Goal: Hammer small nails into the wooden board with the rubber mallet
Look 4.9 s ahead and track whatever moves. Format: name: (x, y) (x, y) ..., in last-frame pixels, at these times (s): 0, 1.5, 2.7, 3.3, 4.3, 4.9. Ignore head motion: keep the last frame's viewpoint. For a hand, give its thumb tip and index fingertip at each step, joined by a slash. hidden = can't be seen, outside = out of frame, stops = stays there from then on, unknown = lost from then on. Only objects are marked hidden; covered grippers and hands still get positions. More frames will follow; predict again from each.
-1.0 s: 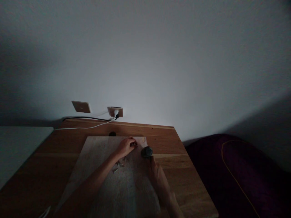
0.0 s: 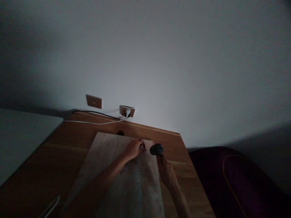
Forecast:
black rubber mallet: (157, 150) (148, 146) (154, 156) stops
left hand: (145, 150)/(145, 148) (145, 155)/(147, 143) (135, 162)/(136, 162) (140, 145)/(144, 143) (138, 148)/(139, 148) (135, 149)/(137, 149)
right hand: (158, 159)/(156, 154) (152, 154)/(149, 150) (152, 168)/(154, 160) stops

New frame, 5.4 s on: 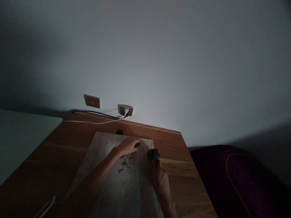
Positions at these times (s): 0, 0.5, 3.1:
black rubber mallet: (154, 155) (154, 155) (143, 145)
left hand: (136, 147)/(138, 148) (137, 147)/(137, 147) (133, 141)/(136, 142)

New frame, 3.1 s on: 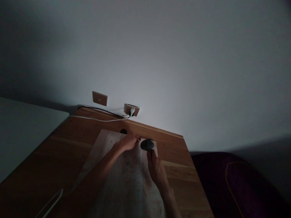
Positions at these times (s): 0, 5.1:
small metal nail: (140, 141) (142, 147)

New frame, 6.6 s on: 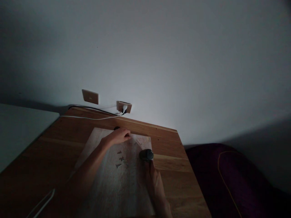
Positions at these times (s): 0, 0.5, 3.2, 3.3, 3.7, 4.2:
black rubber mallet: (146, 156) (147, 156) (143, 149) (142, 144) (134, 140) (141, 153)
left hand: (129, 138)/(128, 139) (129, 143)/(131, 143) (124, 141)/(130, 139) (122, 140)/(129, 137) (121, 140)/(127, 140) (129, 142)/(130, 142)
right hand: (146, 169)/(145, 158) (147, 169)/(146, 158) (145, 155)/(143, 155) (142, 152)/(140, 152) (135, 147)/(133, 149) (144, 163)/(140, 160)

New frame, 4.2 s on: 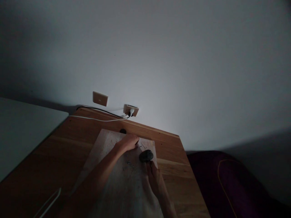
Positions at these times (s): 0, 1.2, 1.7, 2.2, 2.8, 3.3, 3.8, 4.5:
black rubber mallet: (146, 156) (145, 154) (146, 161) (147, 161) (150, 161) (148, 161) stops
left hand: (135, 145)/(136, 145) (125, 153)/(130, 152) (126, 154)/(131, 152) (124, 152)/(129, 151) (129, 143)/(130, 144) (129, 144)/(130, 146) stops
right hand: (149, 167)/(145, 163) (147, 162)/(143, 161) (150, 177)/(144, 169) (151, 177)/(146, 168) (152, 181)/(152, 170) (150, 180)/(149, 168) unknown

